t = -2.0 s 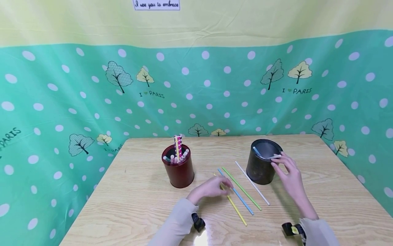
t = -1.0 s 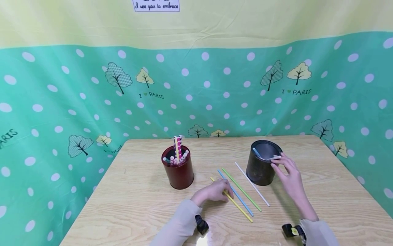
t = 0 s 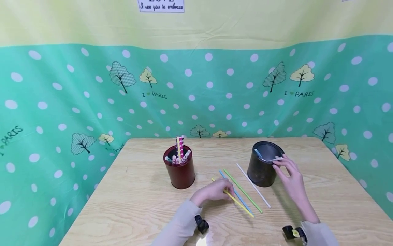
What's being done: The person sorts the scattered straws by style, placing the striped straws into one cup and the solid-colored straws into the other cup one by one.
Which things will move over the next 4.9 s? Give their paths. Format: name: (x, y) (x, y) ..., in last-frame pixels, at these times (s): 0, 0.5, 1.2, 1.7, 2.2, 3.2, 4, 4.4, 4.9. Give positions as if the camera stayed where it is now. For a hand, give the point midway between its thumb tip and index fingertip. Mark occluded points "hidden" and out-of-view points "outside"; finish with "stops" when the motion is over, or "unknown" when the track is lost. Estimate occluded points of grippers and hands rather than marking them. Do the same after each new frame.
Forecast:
yellow straw: (232, 197) (237, 192) (238, 178) (243, 164) (241, 148) (251, 143) (257, 152) stops
left hand: (230, 200) (233, 194) (236, 180) (239, 169) (243, 156) (251, 145) (246, 153) (239, 163) (236, 177)

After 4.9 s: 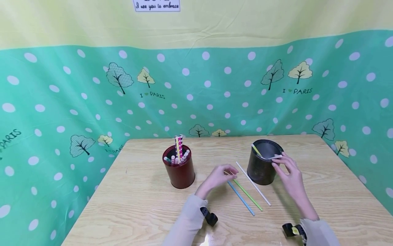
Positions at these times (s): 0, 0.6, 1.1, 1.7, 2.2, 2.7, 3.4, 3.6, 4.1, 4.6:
blue straw: (237, 193) (237, 193) (235, 193) (234, 194) (234, 194) (235, 193) (242, 181) (243, 178) (244, 168) (245, 158)
left hand: (236, 176) (235, 188) (234, 194) (233, 196) (233, 197) (233, 195) (239, 182) (240, 178) (242, 170) (244, 161)

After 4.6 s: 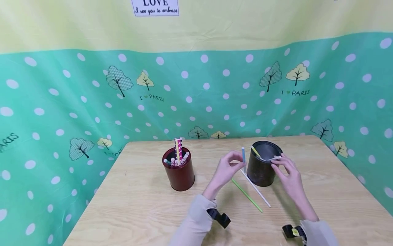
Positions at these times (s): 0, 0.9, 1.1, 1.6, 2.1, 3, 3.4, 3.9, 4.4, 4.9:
blue straw: (244, 159) (249, 144) (251, 144) (257, 152) stops
left hand: (243, 162) (248, 146) (251, 145) (252, 146) (245, 154) (243, 178) (240, 184) (241, 188) (242, 191) (242, 193)

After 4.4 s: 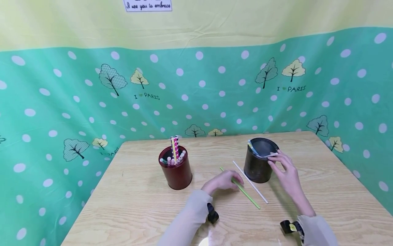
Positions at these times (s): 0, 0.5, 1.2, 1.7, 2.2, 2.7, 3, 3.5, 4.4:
green straw: (239, 187) (239, 187) (239, 189) (236, 182) (239, 174) (239, 169) (240, 163) (239, 153) (246, 141)
left hand: (239, 188) (239, 191) (238, 192) (236, 185) (234, 174) (237, 171) (237, 165) (238, 156) (245, 142)

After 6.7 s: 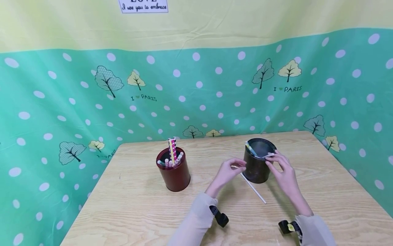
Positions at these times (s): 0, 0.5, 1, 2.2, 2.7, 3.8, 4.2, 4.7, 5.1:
white straw: (248, 182) (248, 182) (248, 182) (247, 184) (244, 186) (243, 186) (243, 181) (242, 174) (242, 164)
left hand: (244, 167) (246, 177) (250, 186) (248, 191) (248, 195) (248, 195) (249, 188) (245, 177) (241, 167)

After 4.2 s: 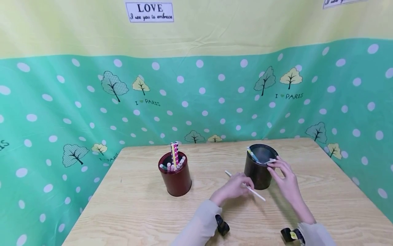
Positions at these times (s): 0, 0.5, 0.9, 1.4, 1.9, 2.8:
white straw: (245, 186) (244, 178) (244, 168) (246, 164) (250, 153) hidden
left hand: (251, 193) (247, 182) (243, 172) (243, 162) (247, 152) unknown

